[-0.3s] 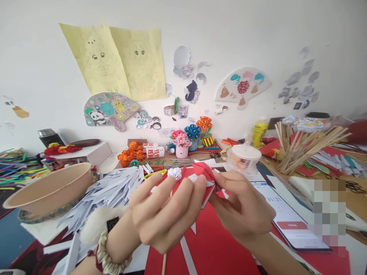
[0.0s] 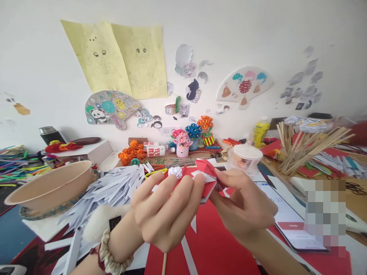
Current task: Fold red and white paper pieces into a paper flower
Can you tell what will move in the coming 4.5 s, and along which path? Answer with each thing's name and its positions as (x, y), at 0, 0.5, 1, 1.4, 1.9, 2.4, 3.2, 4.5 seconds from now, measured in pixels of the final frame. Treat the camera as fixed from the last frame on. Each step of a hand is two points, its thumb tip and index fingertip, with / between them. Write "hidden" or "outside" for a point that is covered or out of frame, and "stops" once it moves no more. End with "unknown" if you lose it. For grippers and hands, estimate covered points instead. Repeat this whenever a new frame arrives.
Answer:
red and white folded paper flower: (205, 179) (194, 172) (196, 171) (191, 178) (190, 167) (191, 161) (193, 164) (198, 167)
left hand: (190, 194)/(197, 187) (178, 178)/(188, 175) (177, 150)/(182, 160) (187, 179)/(185, 187) (189, 171)/(189, 182) (192, 174)/(197, 176) (195, 173)/(197, 181) (200, 177)/(200, 186)
right hand: (208, 179)/(212, 177) (203, 166)/(195, 152) (204, 173)/(196, 168) (201, 180)/(193, 169) (193, 178)/(195, 157) (198, 174)/(201, 156) (201, 173)/(201, 155) (206, 170)/(202, 155)

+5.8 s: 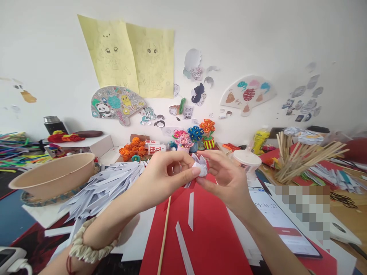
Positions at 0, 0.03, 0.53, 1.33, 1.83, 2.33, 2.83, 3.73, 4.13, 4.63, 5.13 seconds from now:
red and white folded paper flower: (199, 167) (198, 166) (192, 166) (208, 174) (216, 177) (206, 168) (207, 167) (195, 167) (194, 168) (194, 177) (195, 182)
left hand: (206, 171)/(195, 179) (204, 169)/(194, 179) (191, 164)/(186, 172) (205, 175)/(194, 185) (208, 177)/(202, 184) (202, 170)/(199, 171) (202, 169)/(200, 173) (198, 167)/(197, 162) (193, 162)/(190, 164) (191, 168)/(192, 162) (190, 167)/(184, 176)
right hand: (197, 179)/(200, 154) (197, 179)/(202, 150) (193, 182)/(186, 167) (221, 183)/(202, 183) (228, 186)/(207, 184) (216, 163)/(201, 171) (215, 161)/(203, 176) (205, 160)/(205, 193) (192, 168)/(188, 164) (190, 174)/(187, 173) (188, 182)/(191, 189)

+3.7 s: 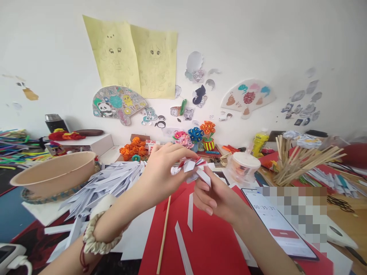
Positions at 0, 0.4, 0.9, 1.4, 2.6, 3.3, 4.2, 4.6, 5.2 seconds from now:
red and white folded paper flower: (196, 168) (195, 168) (195, 177) (196, 183) (194, 190) (196, 190) (199, 182) (198, 183) (199, 189)
left hand: (199, 168)/(198, 163) (194, 163)/(191, 165) (192, 169)/(193, 163) (191, 168)/(185, 177) (188, 187)/(184, 192) (192, 187)/(187, 191) (193, 181)/(188, 185) (193, 181)/(188, 184) (191, 188)/(188, 191)
right hand: (206, 161)/(205, 193) (193, 169)/(189, 165) (191, 175)/(187, 174) (189, 183)/(192, 190) (189, 194)/(189, 197) (188, 193)/(192, 197) (190, 179)/(194, 181) (190, 187)/(193, 189) (191, 194)/(196, 196)

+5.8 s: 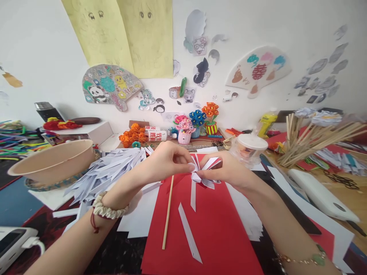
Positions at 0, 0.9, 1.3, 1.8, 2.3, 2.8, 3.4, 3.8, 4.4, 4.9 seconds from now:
red and white folded paper flower: (202, 170) (202, 165) (196, 150) (208, 147) (203, 151) (204, 151) (202, 152) (204, 152) (203, 153) (206, 162)
left hand: (195, 168)/(192, 173) (187, 162)/(187, 171) (186, 156)/(183, 155) (199, 152)/(197, 149) (198, 148)/(195, 157) (201, 148)/(200, 153) (200, 145)/(199, 159) (201, 152)/(201, 162) (200, 147)/(199, 158) (200, 152)/(200, 157)
right hand: (193, 177)/(202, 179) (192, 168)/(198, 171) (195, 170)/(202, 131) (205, 153)/(205, 152) (205, 152)/(200, 153) (209, 147)/(199, 150) (208, 148)/(195, 156) (209, 150)/(195, 151) (208, 148)/(195, 160) (201, 152)/(203, 168)

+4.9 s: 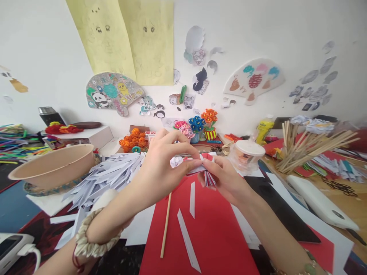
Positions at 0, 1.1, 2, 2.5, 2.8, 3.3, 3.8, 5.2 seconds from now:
red and white folded paper flower: (205, 168) (205, 167) (203, 165) (204, 158) (201, 159) (202, 161) (204, 155) (204, 155)
left hand: (199, 158)/(199, 163) (192, 160)/(188, 170) (190, 158)/(184, 171) (197, 150)/(190, 165) (199, 151)/(189, 168) (206, 158)/(195, 169) (200, 159)/(194, 163) (203, 157)/(200, 161)
right hand: (200, 158)/(202, 174) (198, 167)/(198, 170) (197, 168)/(196, 167) (203, 156)/(202, 161) (199, 161)/(199, 164) (207, 163)/(199, 167) (205, 158)/(199, 153) (206, 157)/(190, 150)

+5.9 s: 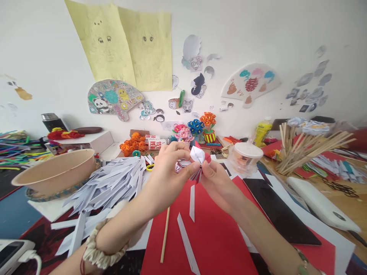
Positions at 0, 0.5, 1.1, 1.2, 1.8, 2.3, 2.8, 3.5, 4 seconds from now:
red and white folded paper flower: (198, 161) (203, 168) (205, 169) (205, 169) (206, 171) (207, 169) (206, 167) (202, 161) (201, 160)
left hand: (196, 162)/(197, 168) (195, 160)/(194, 164) (195, 166)/(195, 170) (195, 164)/(195, 170) (184, 164)/(191, 176) (188, 163)/(195, 172) (186, 163)/(195, 173) (202, 155)/(191, 150) (199, 157)/(194, 151)
right hand: (202, 159)/(188, 161) (204, 160)/(203, 174) (205, 166)/(205, 175) (205, 167)/(205, 175) (202, 174)/(200, 176) (204, 167)/(203, 176) (202, 169)/(201, 175) (209, 164)/(200, 167) (211, 163)/(196, 164)

